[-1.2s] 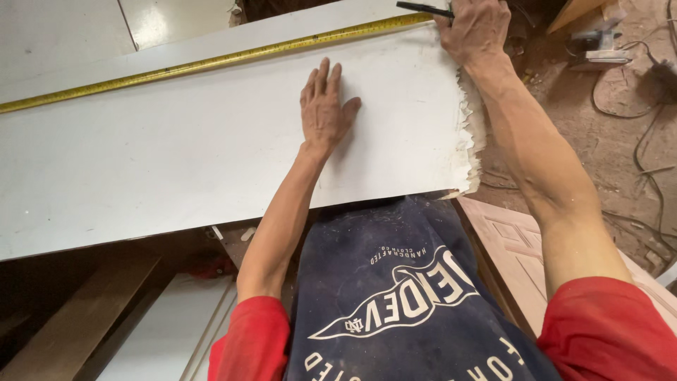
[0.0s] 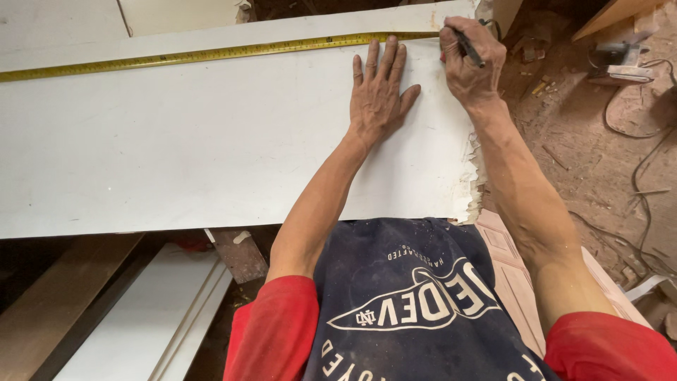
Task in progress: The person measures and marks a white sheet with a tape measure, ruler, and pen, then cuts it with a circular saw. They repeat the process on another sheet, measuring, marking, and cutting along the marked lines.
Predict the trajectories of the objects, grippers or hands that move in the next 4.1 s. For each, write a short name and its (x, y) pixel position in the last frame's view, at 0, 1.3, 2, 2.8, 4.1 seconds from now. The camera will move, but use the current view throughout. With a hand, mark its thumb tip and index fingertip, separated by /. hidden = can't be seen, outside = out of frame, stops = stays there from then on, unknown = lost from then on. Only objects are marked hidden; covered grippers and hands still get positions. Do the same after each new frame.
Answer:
yellow tape measure: (238, 51) (247, 52) (249, 52) (223, 50) (190, 187)
black pen: (469, 48) (461, 54) (462, 53) (461, 29) hidden
left hand: (419, 88)/(401, 46) (417, 79)/(404, 40) (417, 79)/(403, 40) (402, 84)/(384, 53) (187, 205)/(193, 190)
right hand: (443, 32)/(447, 25) (447, 50)/(447, 48) (449, 51)/(446, 47) (451, 38)/(455, 36) (356, 164)/(363, 156)

